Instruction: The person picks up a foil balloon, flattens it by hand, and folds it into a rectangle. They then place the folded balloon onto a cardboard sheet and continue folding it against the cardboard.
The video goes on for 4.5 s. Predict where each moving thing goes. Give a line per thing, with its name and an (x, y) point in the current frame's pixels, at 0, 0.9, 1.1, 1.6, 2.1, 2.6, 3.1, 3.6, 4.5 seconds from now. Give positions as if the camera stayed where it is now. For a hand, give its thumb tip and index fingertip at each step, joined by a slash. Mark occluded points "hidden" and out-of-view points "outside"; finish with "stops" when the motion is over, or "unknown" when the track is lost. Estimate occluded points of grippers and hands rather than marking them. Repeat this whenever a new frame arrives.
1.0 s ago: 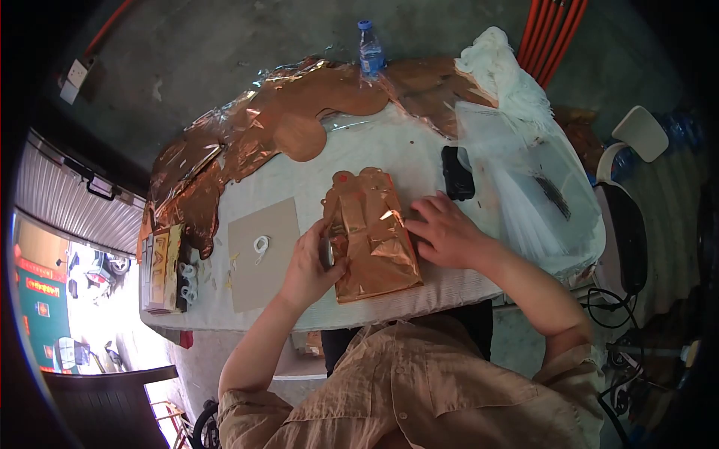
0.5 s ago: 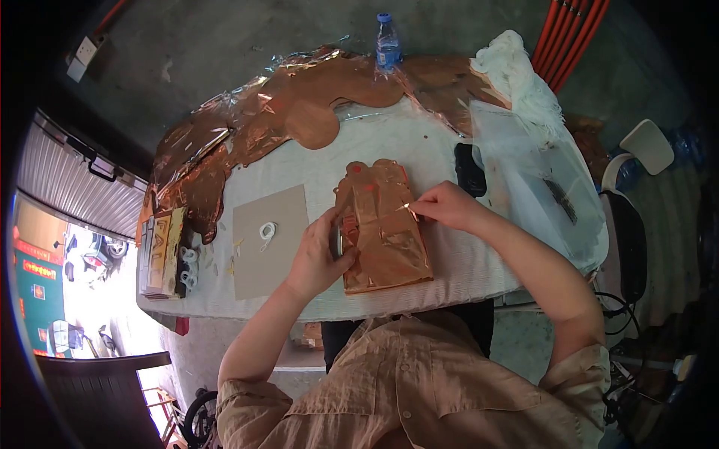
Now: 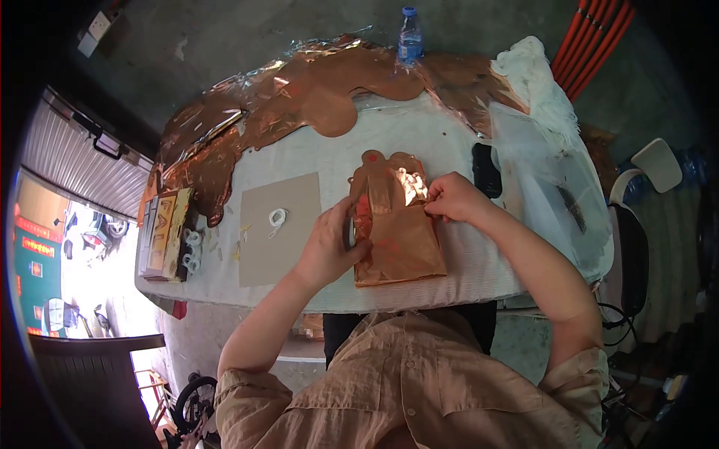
left hand: (367, 245)/(356, 198) (364, 249)/(359, 203) (365, 249)/(360, 203) (363, 252)/(358, 199) (362, 283)/(365, 199) (360, 233)/(347, 183) (362, 227)/(353, 181) (353, 220)/(347, 184) (363, 258)/(370, 237)
right hand: (425, 211)/(429, 207) (432, 206)/(428, 185) (399, 249)/(394, 211) (392, 270)/(392, 214) unknown

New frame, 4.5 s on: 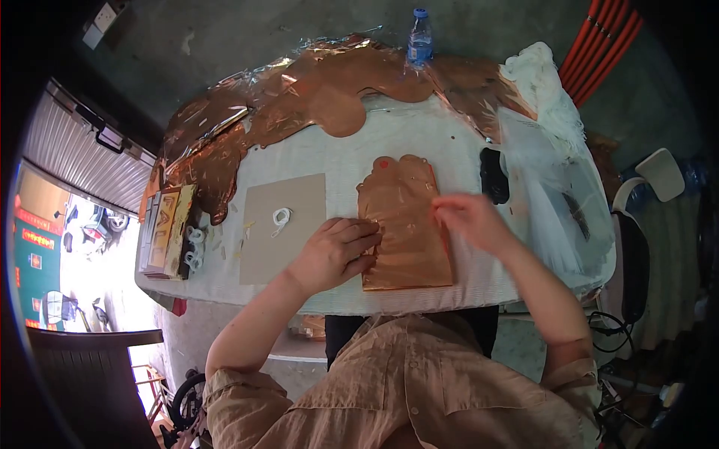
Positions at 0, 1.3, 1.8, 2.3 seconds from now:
folded copper foil balloon: (403, 226) (404, 232) (405, 232) (406, 254)
left hand: (370, 260)/(378, 240) (364, 213)/(355, 199) (365, 223)/(359, 222) (350, 236)/(362, 229)
right hand: (433, 223)/(428, 208) (431, 211)/(427, 207) (429, 210)/(428, 206) (443, 226)/(438, 220)

